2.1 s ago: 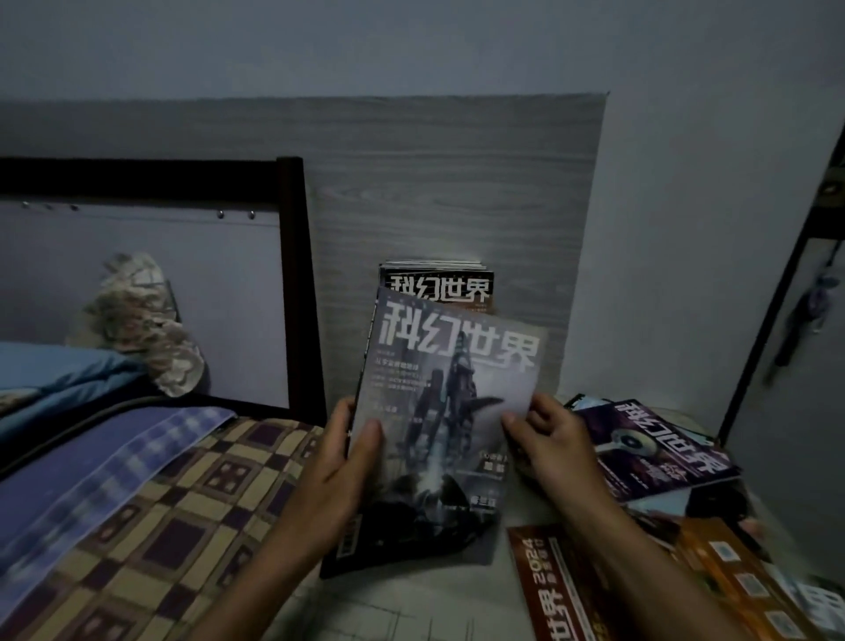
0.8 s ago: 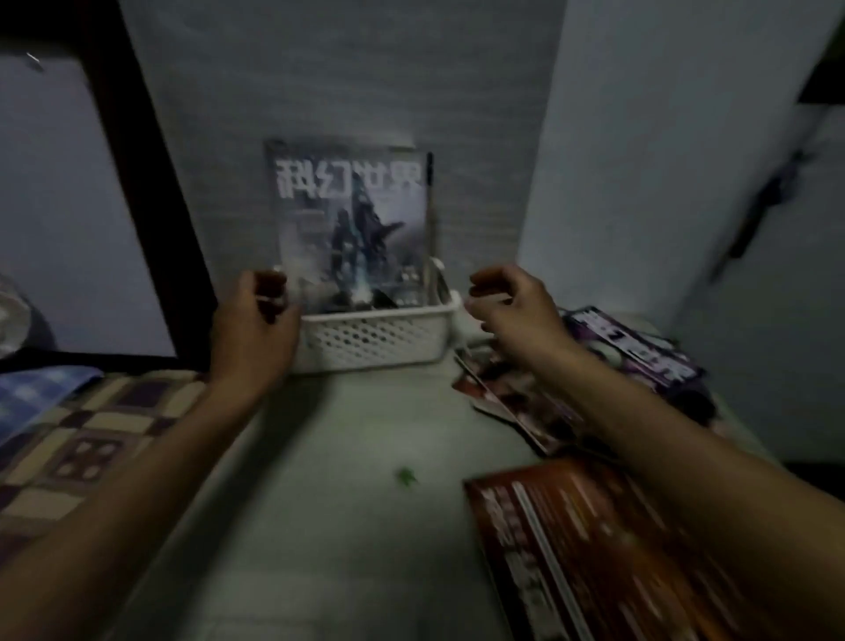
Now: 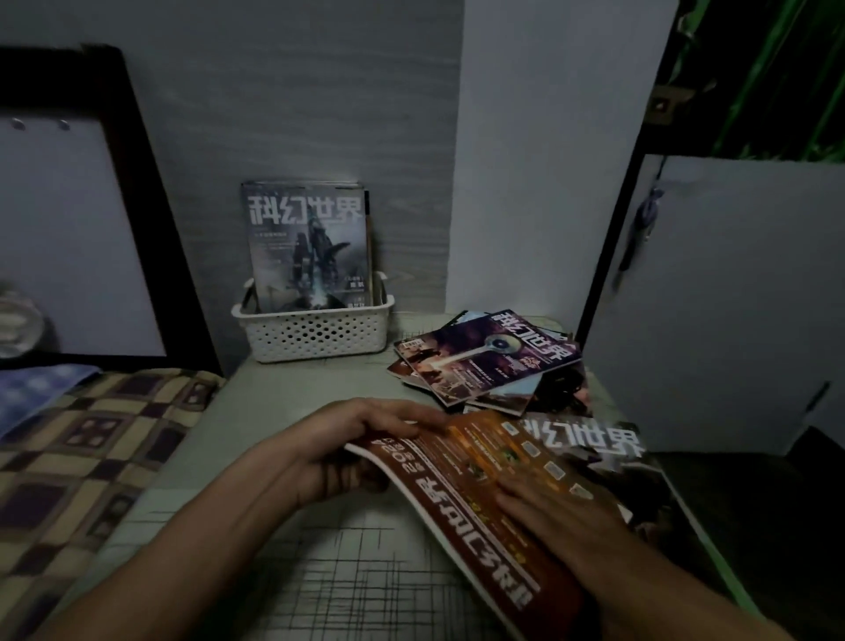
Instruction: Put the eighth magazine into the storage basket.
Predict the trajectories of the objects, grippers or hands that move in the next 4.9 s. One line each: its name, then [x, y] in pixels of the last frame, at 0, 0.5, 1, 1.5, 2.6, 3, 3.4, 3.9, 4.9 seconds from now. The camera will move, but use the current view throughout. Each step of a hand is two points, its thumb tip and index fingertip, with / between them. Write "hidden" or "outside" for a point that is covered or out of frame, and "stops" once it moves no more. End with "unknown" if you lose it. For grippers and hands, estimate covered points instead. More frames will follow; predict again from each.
magazine with white shell cover and orange back: [482, 502] [339, 336] [345, 310] [314, 254] [306, 252] [306, 252] [306, 252] [306, 252] hidden
purple magazine with eye tower cover: [488, 353] [488, 353] [488, 353] [488, 353] [474, 359] [407, 438] [356, 305] [320, 294] [312, 254]
left hand: [418, 436]/[445, 423] [247, 314]/[249, 284] [273, 351]/[284, 351] [256, 285]/[260, 281] [342, 389]/[345, 381] [359, 420]/[366, 401] [279, 331]/[282, 302] [237, 318]/[229, 301] [266, 300]/[262, 294]
right hand: [526, 609]/[483, 505] [392, 347]/[384, 347] [397, 315]/[397, 320] [363, 261]/[365, 260] [447, 405]/[453, 399] [434, 518]/[426, 423] [413, 285]/[415, 271] [380, 287]/[380, 278] [390, 297]/[397, 281]

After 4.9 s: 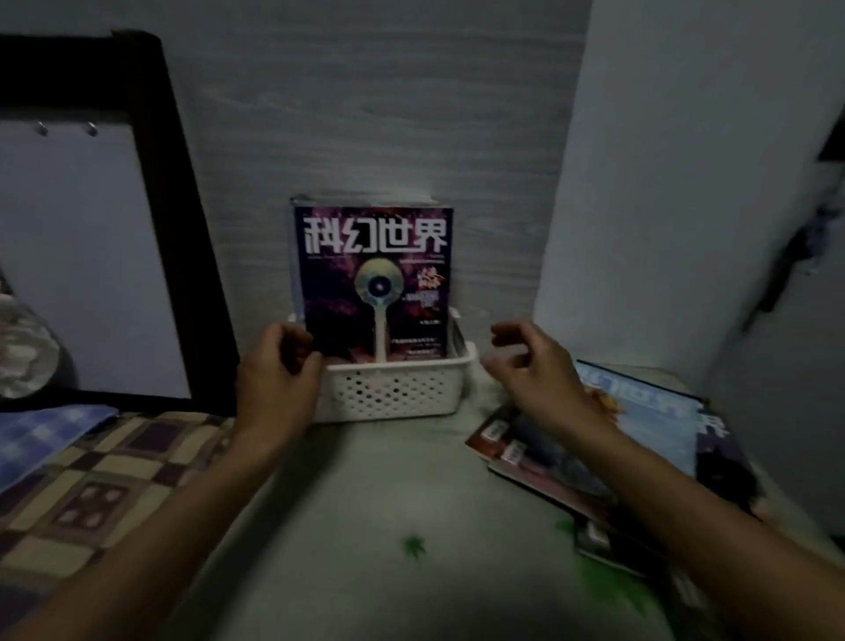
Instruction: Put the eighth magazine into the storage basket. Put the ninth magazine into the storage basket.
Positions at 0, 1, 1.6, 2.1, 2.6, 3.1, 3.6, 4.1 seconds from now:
light blue magazine with orange robot cover: [621, 436] outside [416, 430] [361, 222] [362, 292] [380, 290] stops
black magazine with yellow-eyed mech cover: hidden [588, 433] [588, 433] [588, 433] [588, 433] [588, 433] [593, 435] [511, 574]
left hand: [317, 353]/[312, 346] [446, 595]/[452, 573] [278, 394]/[286, 369] [260, 242]/[264, 220] [307, 315]/[308, 315] [380, 434]/[388, 407] [427, 561]/[433, 540] [417, 500]/[444, 558]
right hand: [482, 354]/[489, 330] outside [526, 427]/[518, 417] [471, 253]/[466, 252] [445, 312]/[447, 323] [499, 429]/[497, 385] [613, 548]/[611, 524] outside

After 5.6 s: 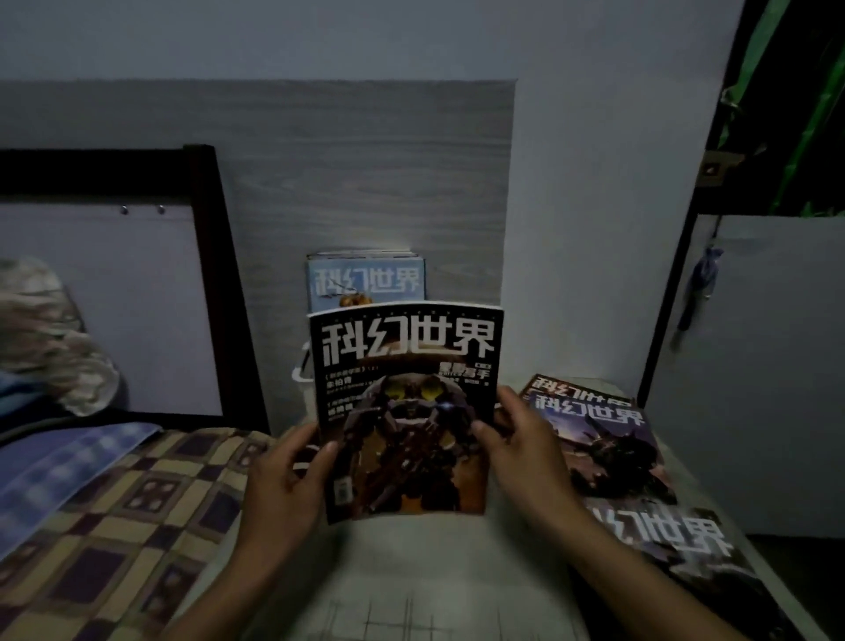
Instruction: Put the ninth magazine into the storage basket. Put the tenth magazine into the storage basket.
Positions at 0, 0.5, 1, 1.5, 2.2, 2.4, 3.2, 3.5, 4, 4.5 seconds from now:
black magazine with yellow-eyed mech cover: [407, 410] [365, 304] [370, 322] [370, 322] [370, 322] [370, 322] hidden hidden hidden hidden
dark magazine with pale figure cover: [680, 568] [681, 596] [682, 616] [683, 631] [529, 510] [465, 404] [361, 275] [361, 320] stops
purple magazine with spiked spacecraft cover: [603, 449] [603, 449] [603, 449] [603, 449] [603, 449] [603, 449] [603, 449] [603, 449] [599, 462] [601, 493]
left hand: [335, 440]/[339, 422] [316, 320]/[308, 304] [320, 369]/[321, 358] [531, 498]/[530, 490] [470, 472]/[464, 453] [400, 380]/[400, 355] [311, 299]/[305, 289] [318, 353]/[313, 348] [381, 430]/[381, 419] [484, 451]/[506, 499]
right hand: [478, 416]/[482, 378] [417, 306]/[416, 297] [412, 374]/[415, 359] [633, 541]/[666, 501] [584, 502]/[571, 497] [522, 422]/[510, 405] [421, 276]/[429, 276] [412, 325]/[417, 328] [499, 433]/[517, 421] [547, 465]/[540, 445]

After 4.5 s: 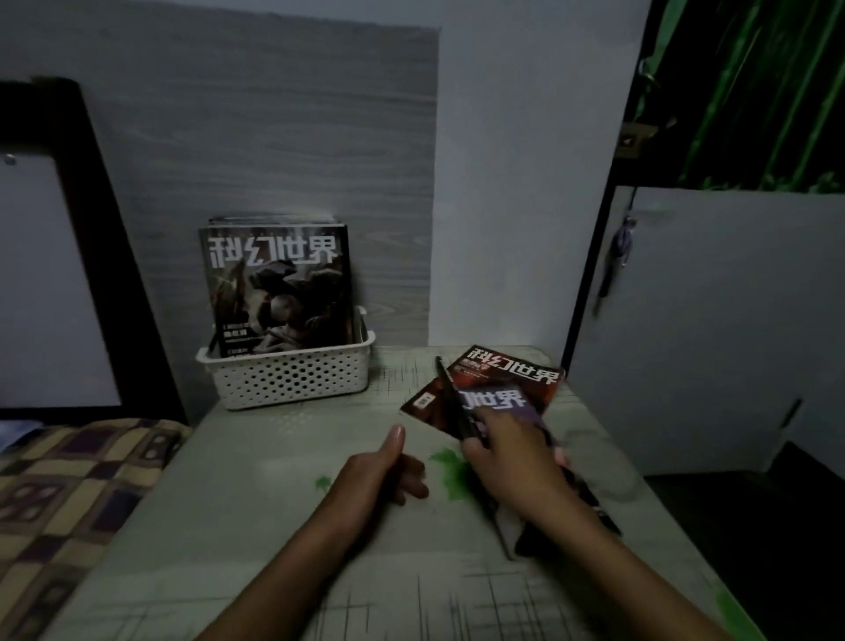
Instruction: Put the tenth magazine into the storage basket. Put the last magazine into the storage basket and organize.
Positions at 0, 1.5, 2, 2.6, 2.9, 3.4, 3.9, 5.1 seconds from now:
purple magazine with spiked spacecraft cover: [522, 456] [250, 260] [263, 282] [263, 282] [263, 282] [263, 282] [263, 282] hidden
red magazine with dark figure cover: [488, 381] [488, 381] [488, 381] [493, 403] [393, 477] [375, 391] [329, 390] [294, 300]
white perforated storage basket: [291, 374] [291, 374] [291, 374] [291, 374] [291, 374] [291, 374] [291, 374] [307, 381]
left hand: [406, 424]/[431, 470] [213, 284]/[215, 268] [223, 330]/[208, 317] [301, 456]/[309, 457] [323, 417]/[346, 459] [302, 427]/[309, 387] [248, 423]/[249, 397] [223, 350]/[246, 355]
right hand: [470, 433]/[464, 413] [343, 270]/[338, 262] [345, 315]/[354, 301] [447, 421]/[444, 413] [363, 541]/[363, 536] [451, 387]/[440, 379] [413, 391]/[402, 378] [364, 350]/[358, 346]

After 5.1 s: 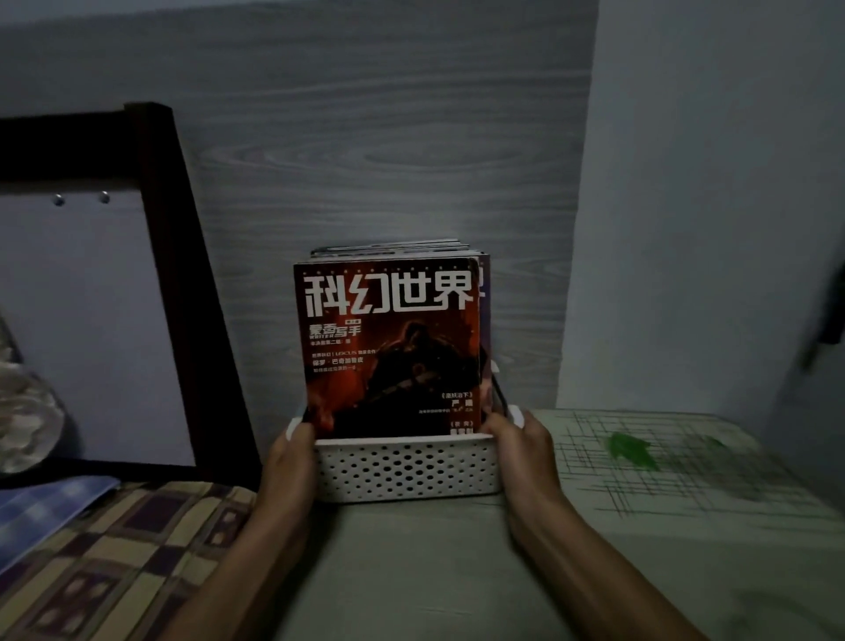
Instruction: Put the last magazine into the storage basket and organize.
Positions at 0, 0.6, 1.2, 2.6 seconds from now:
red magazine with dark figure cover: [393, 357] [455, 339] stops
white perforated storage basket: [405, 467] [461, 443] stops
left hand: [301, 418]/[329, 426] [383, 386]/[349, 362] [362, 270]/[417, 285] [427, 266]/[367, 233]
right hand: [484, 427]/[476, 420] [523, 380]/[564, 359] [478, 320]/[484, 298] [446, 230]/[468, 249]

